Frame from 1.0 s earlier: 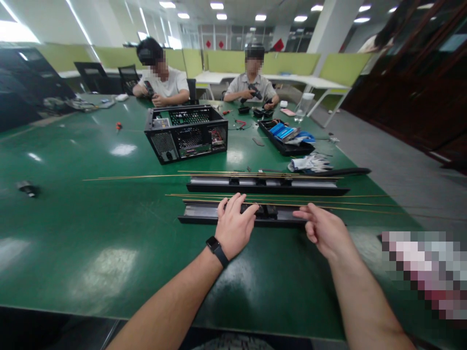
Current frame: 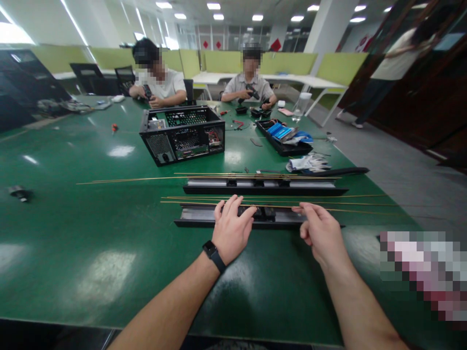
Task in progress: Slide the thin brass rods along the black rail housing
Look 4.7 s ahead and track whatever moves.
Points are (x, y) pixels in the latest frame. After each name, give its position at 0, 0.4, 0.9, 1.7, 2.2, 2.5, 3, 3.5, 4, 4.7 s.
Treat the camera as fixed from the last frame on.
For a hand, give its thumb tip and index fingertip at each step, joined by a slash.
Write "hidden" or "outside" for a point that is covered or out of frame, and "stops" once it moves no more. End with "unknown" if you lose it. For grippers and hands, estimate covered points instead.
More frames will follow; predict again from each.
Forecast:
thin brass rod: (293, 207) (282, 207) (274, 207) (261, 206) (252, 206) (244, 206) (238, 206) (233, 206) (230, 206) (235, 207)
right hand: (303, 202)/(299, 205) (296, 204)/(292, 206) (299, 204)/(293, 206) (298, 204)/(293, 205) (297, 204)/(291, 204) (288, 206)/(282, 204) (288, 207)/(283, 203) (292, 207)/(286, 204) (297, 206)/(289, 205) (297, 206)/(289, 205)

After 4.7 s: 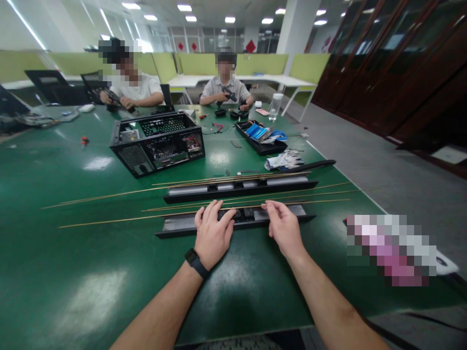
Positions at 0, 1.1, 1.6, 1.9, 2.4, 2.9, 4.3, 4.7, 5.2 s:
thin brass rod: (216, 211) hidden hidden hidden (205, 212) (205, 211) (197, 212) (201, 212) (202, 211)

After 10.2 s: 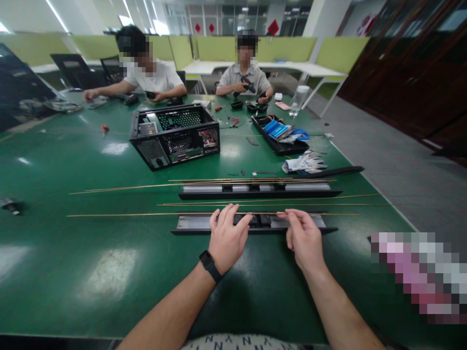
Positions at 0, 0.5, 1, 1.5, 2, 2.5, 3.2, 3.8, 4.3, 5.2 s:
thin brass rod: (217, 213) (215, 213) (214, 213) (214, 213) (210, 213) (206, 213) (194, 214) (189, 214) stops
right hand: (291, 213)/(288, 213) (292, 211)/(286, 217) (292, 209)/(289, 215) (294, 210)/(292, 215) (288, 210)/(286, 215) (291, 208)/(289, 213) (287, 209)/(285, 213) (281, 209)/(279, 214) (279, 209)/(279, 215) (277, 208)/(280, 213)

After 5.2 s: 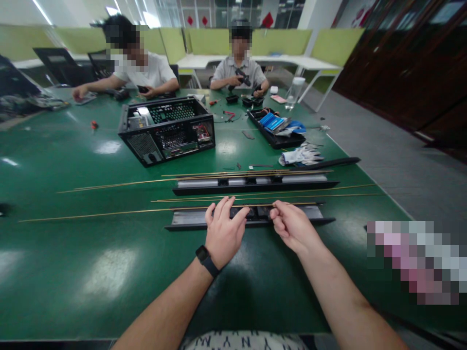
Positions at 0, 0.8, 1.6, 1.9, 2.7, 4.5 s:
thin brass rod: (181, 209) (182, 210) (181, 210) (183, 209) (184, 210) (200, 209)
right hand: (274, 201)/(277, 205) (274, 201)/(275, 206) (276, 201)/(277, 206) (283, 201)/(284, 206) stops

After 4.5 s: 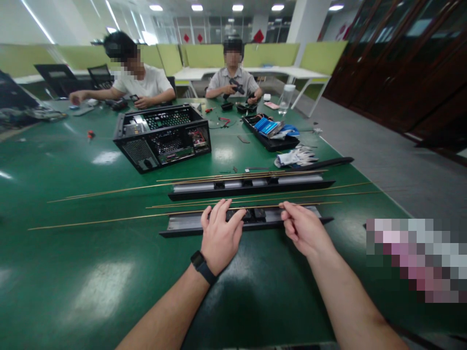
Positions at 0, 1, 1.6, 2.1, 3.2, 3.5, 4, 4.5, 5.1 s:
thin brass rod: (196, 213) (203, 212) (205, 212) (208, 212) (212, 212) (213, 211) (214, 211) (216, 211) (218, 211)

